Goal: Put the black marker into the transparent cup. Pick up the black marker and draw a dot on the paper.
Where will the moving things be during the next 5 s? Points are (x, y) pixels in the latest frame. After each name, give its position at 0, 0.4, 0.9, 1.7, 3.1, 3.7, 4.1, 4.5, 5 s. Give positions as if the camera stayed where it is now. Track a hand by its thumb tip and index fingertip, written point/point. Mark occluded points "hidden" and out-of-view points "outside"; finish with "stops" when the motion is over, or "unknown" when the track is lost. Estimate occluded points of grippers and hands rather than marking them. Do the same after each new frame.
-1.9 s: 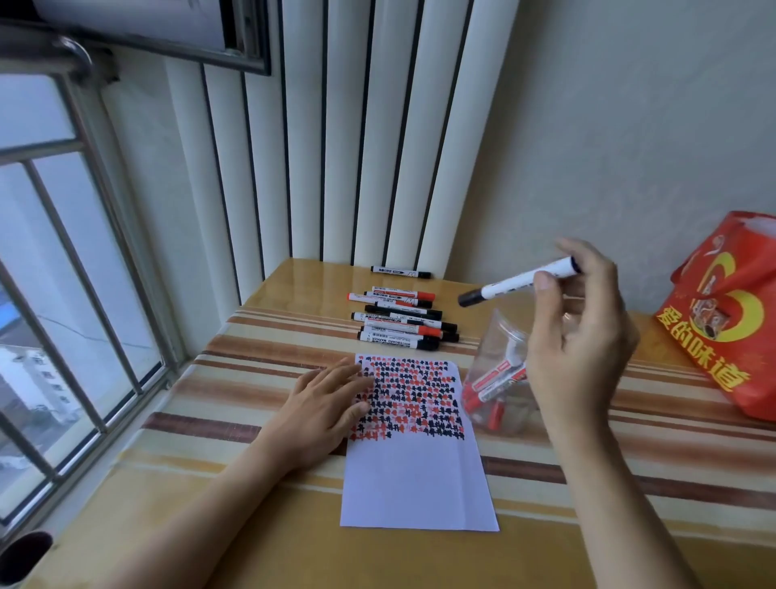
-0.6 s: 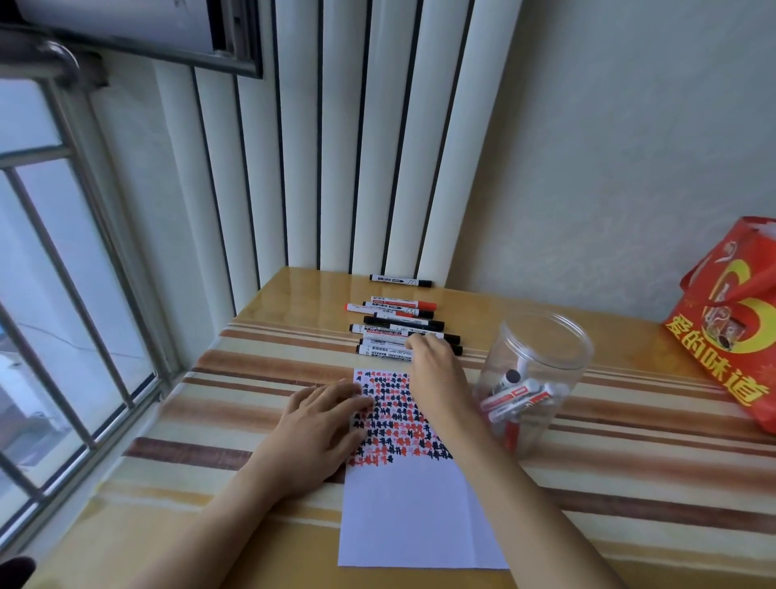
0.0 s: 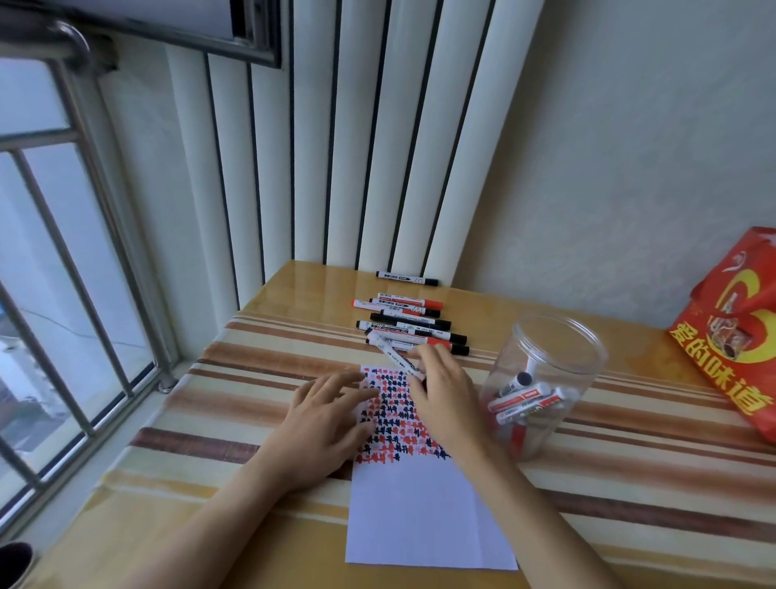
black marker with white barrel: (401, 361) (411, 410) (406, 436) (422, 424) (456, 441) stops
black marker cap: (422, 378) (365, 411) (376, 429) (368, 410) stops
left hand: (373, 419)/(382, 388) (368, 413)/(373, 410) (375, 427)/(376, 434) (373, 420)/(373, 403) (373, 421)/(368, 377) (373, 420)/(368, 378) (372, 420)/(369, 378) (372, 420)/(370, 379) (370, 420)/(374, 398)
right hand: (415, 370)/(412, 355) (407, 406)/(405, 404) (383, 439)/(394, 438) (422, 420)/(414, 421) (418, 433)/(436, 449) stops

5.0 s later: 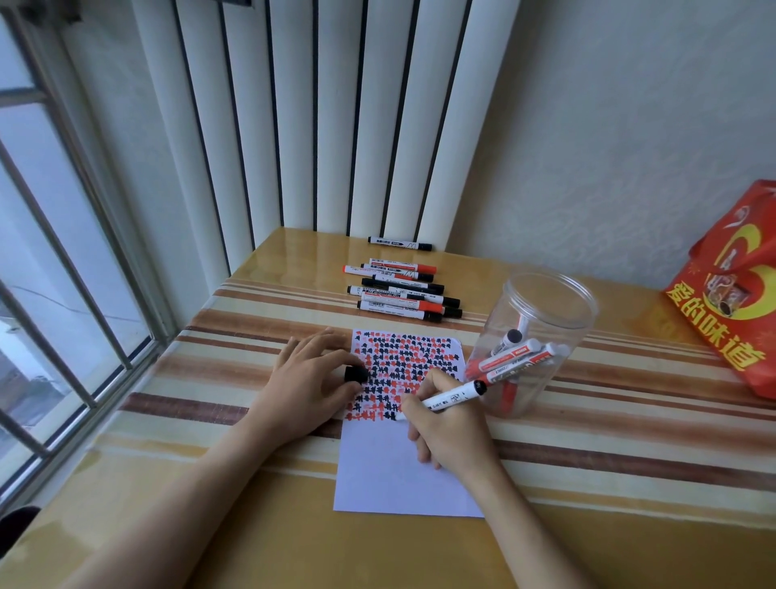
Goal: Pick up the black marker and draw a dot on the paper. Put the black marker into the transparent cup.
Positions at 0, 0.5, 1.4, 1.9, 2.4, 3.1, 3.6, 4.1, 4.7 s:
black marker with white barrel: (443, 401) (428, 393) (403, 390) (396, 397) (417, 344) (509, 325) (501, 333) (493, 342) (493, 342)
black marker cap: (355, 374) (358, 375) (360, 382) (355, 389) (375, 368) hidden hidden hidden hidden
red marker with white barrel: (404, 304) (404, 304) (404, 304) (404, 304) (404, 304) (404, 304) (404, 304) (397, 304) (392, 324)
red marker cap: (430, 307) (430, 307) (430, 307) (430, 307) (430, 307) (430, 307) (430, 307) (419, 327) (403, 356)
left hand: (360, 381)/(365, 361) (355, 383)/(360, 369) (359, 387)/(367, 373) (358, 390)/(363, 378) (373, 387)/(373, 349) (364, 388)/(369, 356) (364, 386)/(369, 355) (365, 385)/(369, 353) (368, 384)/(374, 352)
right hand: (407, 396)/(423, 409) (402, 376)/(398, 379) (401, 395)/(404, 385) (387, 403)/(403, 400) (430, 331)/(440, 324) (547, 282)/(545, 306) (511, 270)/(509, 270) (426, 319)/(423, 295) (400, 353)/(406, 354)

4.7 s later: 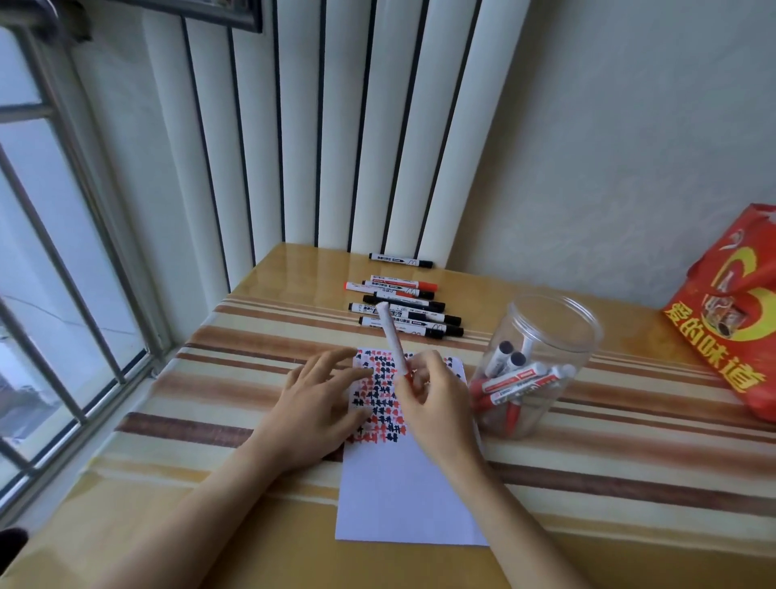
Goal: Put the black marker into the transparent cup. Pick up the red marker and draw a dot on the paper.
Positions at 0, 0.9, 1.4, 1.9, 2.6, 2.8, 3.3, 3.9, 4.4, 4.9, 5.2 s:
red marker with white barrel: (394, 342) (402, 419) (391, 416) (424, 387) (445, 405) (440, 411) (453, 429) stops
red marker cap: (406, 376) (372, 414) (373, 414) (366, 397) (375, 362) (369, 336) stops
left hand: (370, 405)/(376, 371) (374, 407)/(364, 414) (364, 397)/(362, 403) (367, 404)/(368, 380) (364, 409)/(372, 383) (364, 408)/(373, 384) (365, 409)/(372, 383) (367, 408)/(373, 382) (366, 408)/(373, 381) (367, 407)/(373, 382) (366, 407)/(378, 371)
right hand: (402, 372)/(408, 374) (389, 423)/(396, 415) (366, 417)/(393, 423) (424, 383)/(416, 366) (420, 392)/(425, 403) (408, 400)/(420, 408) (418, 422)/(437, 434) stops

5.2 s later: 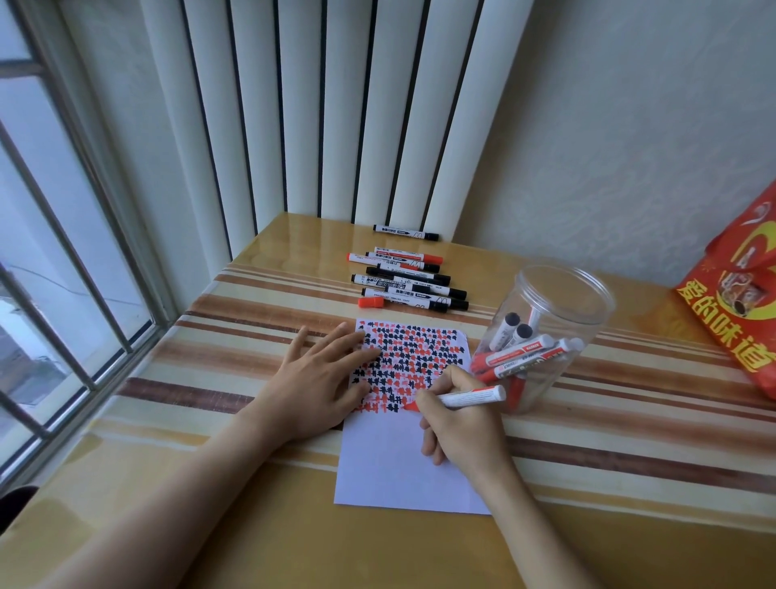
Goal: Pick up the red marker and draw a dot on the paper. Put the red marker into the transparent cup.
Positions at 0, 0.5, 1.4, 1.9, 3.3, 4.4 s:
red marker with white barrel: (455, 400) (458, 399) (456, 395) (460, 392) (433, 385) (569, 267)
red marker cap: (371, 301) (371, 301) (382, 301) (390, 309) (390, 378) (504, 278)
left hand: (367, 377)/(380, 343) (366, 378)/(378, 344) (379, 341)/(371, 302) (378, 313)/(378, 301) (382, 377)/(389, 366) (368, 369)/(381, 338)
right hand: (422, 395)/(436, 405) (426, 393)/(440, 402) (426, 387)/(439, 400) (429, 381)/(440, 391) (429, 389)/(433, 382) (611, 254)/(648, 226)

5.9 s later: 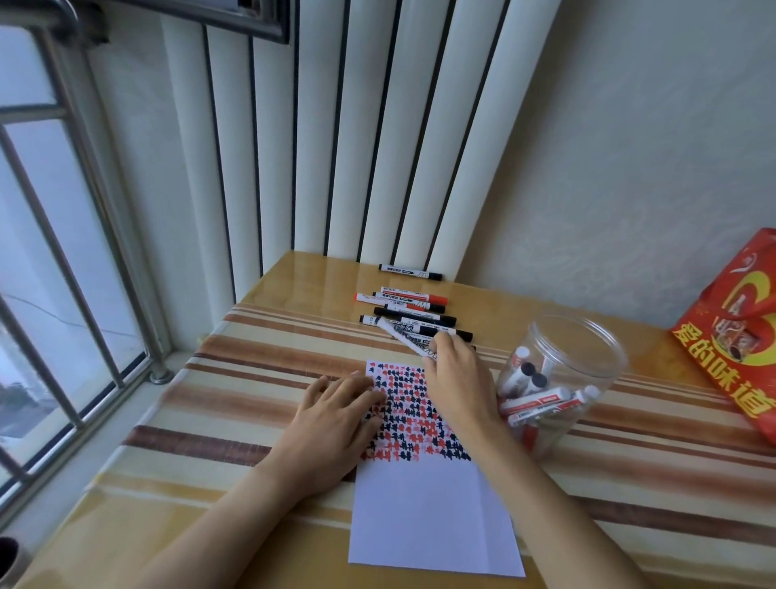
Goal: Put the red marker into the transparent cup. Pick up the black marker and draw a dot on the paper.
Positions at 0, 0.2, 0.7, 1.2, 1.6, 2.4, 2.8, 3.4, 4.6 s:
black marker with white barrel: (407, 341) (429, 372) (433, 420) (410, 443) (406, 445) (407, 453) (407, 453) (443, 425) (485, 448)
black marker cap: hidden (419, 414) (386, 413) hidden hidden hidden hidden (393, 390) (412, 346)
left hand: (378, 412)/(387, 391) (383, 406)/(397, 388) (397, 414)/(391, 414) (405, 431)/(405, 440) (402, 434)/(398, 445) (409, 433)/(384, 455) (408, 429)/(386, 451) (404, 396)/(401, 383) (376, 416)/(383, 376)
right hand: (429, 351)/(432, 349) (421, 389)/(428, 396) (448, 421)/(450, 430) (396, 451)/(408, 447) (395, 447)/(419, 456) (395, 456)/(424, 460) (385, 466)/(425, 470) (446, 424)/(445, 430) (434, 431)/(451, 446)

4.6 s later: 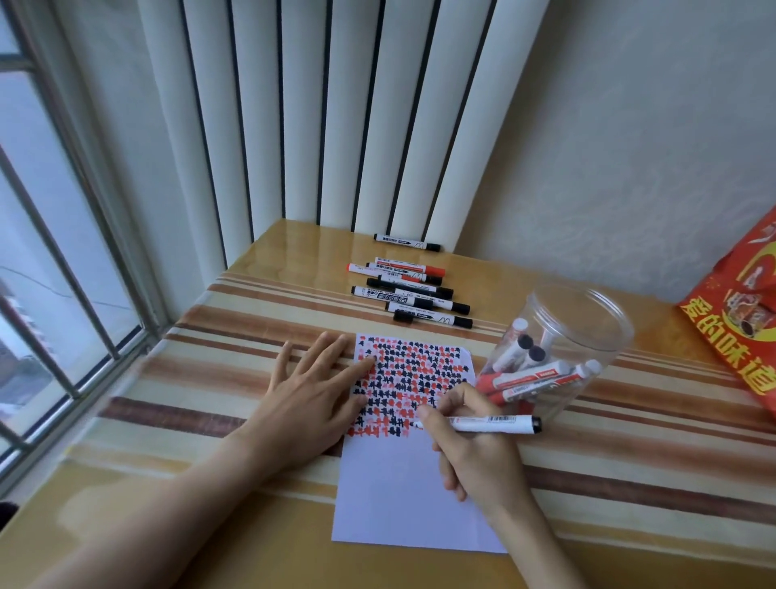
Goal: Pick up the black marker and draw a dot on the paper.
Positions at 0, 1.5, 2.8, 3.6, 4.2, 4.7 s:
black marker with white barrel: (478, 424) (473, 424) (474, 420) (468, 417) (452, 416) (441, 408)
black marker cap: (403, 317) (403, 317) (414, 318) (386, 390) (399, 400) (385, 399)
left hand: (364, 390)/(373, 348) (368, 393)/(373, 351) (405, 326)/(415, 305) (382, 397)/(388, 379) (400, 406)/(408, 396) (386, 402)/(391, 384)
right hand: (424, 406)/(442, 421) (427, 414)/(448, 431) (426, 406)/(446, 422) (440, 402)/(437, 404) (421, 407)/(425, 407) (440, 416)/(437, 405)

